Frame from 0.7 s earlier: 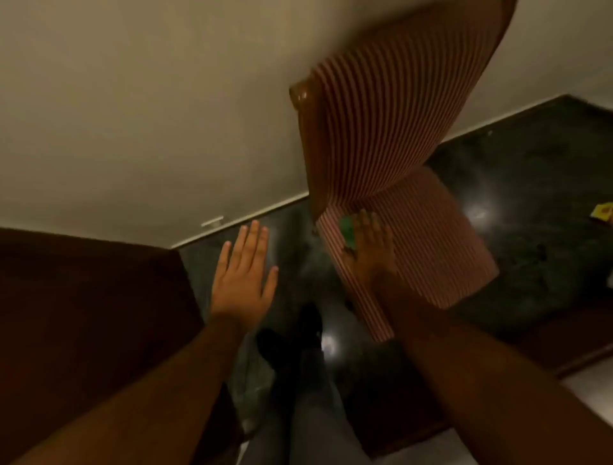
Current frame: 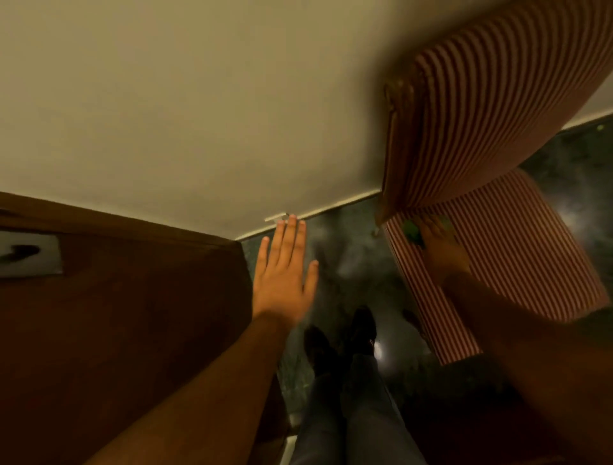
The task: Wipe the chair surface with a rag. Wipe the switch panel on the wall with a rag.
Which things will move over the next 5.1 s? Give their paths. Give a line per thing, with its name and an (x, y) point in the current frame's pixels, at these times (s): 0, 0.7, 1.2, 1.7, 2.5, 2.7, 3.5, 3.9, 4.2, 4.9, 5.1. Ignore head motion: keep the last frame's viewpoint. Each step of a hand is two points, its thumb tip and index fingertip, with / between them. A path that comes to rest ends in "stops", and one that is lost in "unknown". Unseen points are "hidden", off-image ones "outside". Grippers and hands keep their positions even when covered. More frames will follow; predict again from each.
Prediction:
green rag: (421, 230) hidden hidden outside outside outside outside outside hidden hidden outside

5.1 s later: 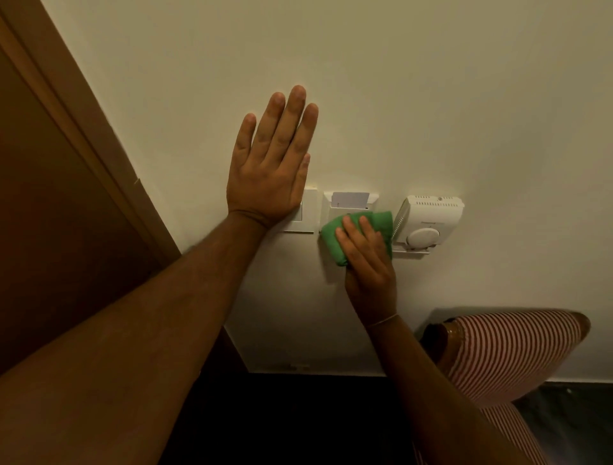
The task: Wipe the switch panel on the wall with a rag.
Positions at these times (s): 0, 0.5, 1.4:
green rag: (356, 236) (406, 176) (485, 367)
left hand: (297, 150)/(301, 102) (300, 154)/(303, 95) (437, 376)/(435, 337)
right hand: (352, 245)/(345, 223) (399, 201)/(384, 164) (480, 397)/(476, 367)

